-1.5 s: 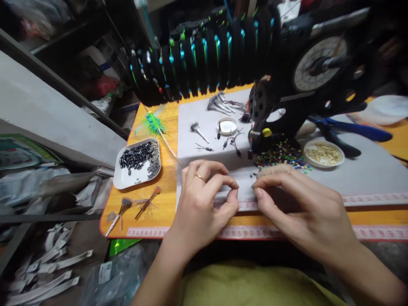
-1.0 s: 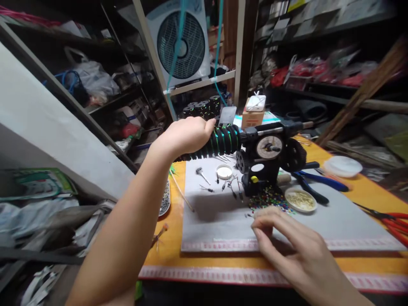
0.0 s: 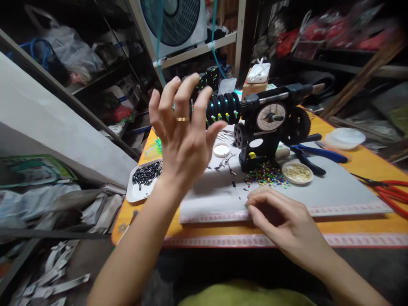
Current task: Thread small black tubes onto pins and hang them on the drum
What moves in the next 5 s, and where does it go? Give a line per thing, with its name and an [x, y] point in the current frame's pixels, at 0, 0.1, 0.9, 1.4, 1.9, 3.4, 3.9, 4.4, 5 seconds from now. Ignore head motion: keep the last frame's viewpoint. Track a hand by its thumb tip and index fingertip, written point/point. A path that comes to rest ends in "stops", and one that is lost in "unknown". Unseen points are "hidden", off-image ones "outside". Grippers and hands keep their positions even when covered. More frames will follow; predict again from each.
thin line with black tube and beads: [233, 184] [233, 184] [236, 188] [235, 188] [243, 188] [247, 188] [245, 186] [258, 208] [268, 203]
left hand: [221, 126]/[221, 113] [231, 166]/[234, 156] [230, 211]/[232, 213] [226, 212]/[229, 215] [224, 211]/[228, 214] [223, 211]/[228, 216] [226, 214]/[230, 218] [262, 246]/[272, 240] [291, 250]/[309, 258]
right hand: [251, 205]/[251, 213] [251, 205]/[251, 212] [247, 218]/[242, 214] [246, 218]/[241, 214] [254, 215]/[249, 213] [263, 216]/[257, 214] [262, 217]/[257, 215] [282, 255]/[280, 262] [287, 266]/[281, 273]

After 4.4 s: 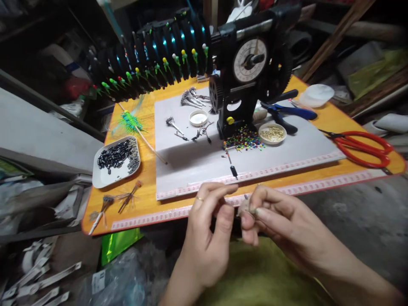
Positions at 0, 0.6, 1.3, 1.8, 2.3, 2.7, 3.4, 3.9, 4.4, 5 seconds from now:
black ribbed winding drum: [152, 58] [152, 58] [152, 58] [152, 58] [152, 58] [152, 58] [152, 58] [152, 58] [152, 58] [163, 70]
red-handled scissors: [358, 146] [358, 146] [358, 146] [336, 199] [308, 264] [307, 266] [351, 198] [387, 142] stops
thin line with black tube and beads: [233, 171] [243, 164] [237, 169] [235, 171] [231, 172] [229, 173] [224, 170] [219, 168] [223, 155] hidden
left hand: [236, 207]/[246, 199] [264, 205]/[279, 208] [261, 178]/[265, 185] [243, 187]/[264, 195] [242, 195]/[262, 203] [237, 195]/[257, 205] [234, 201]/[251, 212] [248, 214]/[245, 199] [245, 218]/[251, 242] [143, 41]/[151, 35]
right hand: [255, 211]/[253, 217] [259, 220]/[253, 226] [273, 239]/[257, 254] unknown

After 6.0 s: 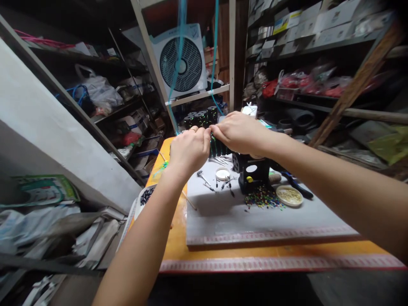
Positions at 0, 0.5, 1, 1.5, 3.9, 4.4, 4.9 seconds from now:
thin line with black tube and pin: hidden hidden hidden hidden hidden [246, 234] [240, 240]
left hand: [210, 130]/[205, 140] [213, 132]/[210, 141] [213, 134]/[214, 142] [214, 132]/[211, 140] [153, 216]/[153, 217] [154, 212]/[154, 209] [226, 279]/[229, 286]

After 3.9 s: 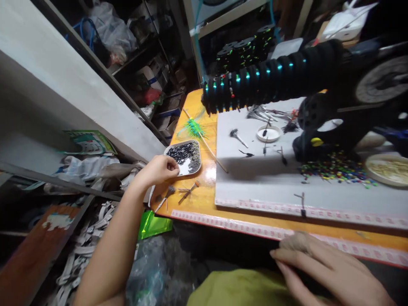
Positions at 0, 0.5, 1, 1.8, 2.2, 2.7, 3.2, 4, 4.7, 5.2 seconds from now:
thin line with black tube and pin: hidden [304, 208] [296, 215] [301, 220] [292, 220] [295, 215] [300, 207] [301, 199] [299, 204] [296, 208]
left hand: [178, 172]/[178, 174] [180, 169]/[179, 166] [275, 254]/[272, 256] [279, 266]/[276, 271] [295, 283]/[282, 280] [299, 282]/[289, 273] outside [320, 292]/[326, 293] [354, 293]/[314, 242] [357, 305]/[315, 248]

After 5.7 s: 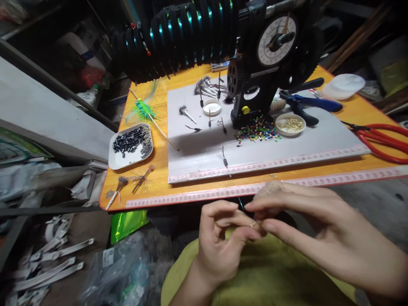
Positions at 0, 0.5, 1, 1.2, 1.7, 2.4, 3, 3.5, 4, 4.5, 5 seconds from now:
thin line with black tube and pin: [226, 162] [226, 164] [237, 177] [229, 182] [243, 183] [241, 175] [243, 169] [230, 172] [223, 176] [213, 169] [218, 171]
left hand: [254, 228]/[235, 209] [256, 227]/[265, 229] [248, 218]/[252, 218] [248, 222]/[238, 212] [250, 231]/[254, 219] [236, 208]/[242, 207] [269, 202]/[283, 171] [254, 202]/[264, 204] [243, 202]/[244, 207] [232, 189]/[231, 195] [241, 192]/[242, 196]
right hand: [262, 226]/[250, 216] [269, 227]/[266, 238] [255, 218]/[257, 214] [253, 220]/[262, 218] [251, 217]/[260, 217] [271, 211]/[270, 216] [280, 207]/[300, 206] [265, 197]/[270, 193] [259, 195]/[246, 196] [264, 198]/[269, 208] [260, 200]/[250, 202]

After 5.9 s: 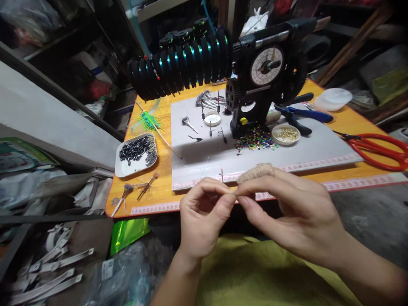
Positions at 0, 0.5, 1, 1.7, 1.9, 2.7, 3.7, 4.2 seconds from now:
thin line with black tube and pin: [222, 178] [220, 177] [225, 179] [212, 176] stops
right hand: [242, 195]/[237, 200] [240, 199]/[239, 208] [247, 205]/[239, 207] [242, 200]/[242, 206] [241, 200]/[239, 206] [243, 194]/[234, 194] [242, 192]/[237, 195] [246, 194]/[237, 189]

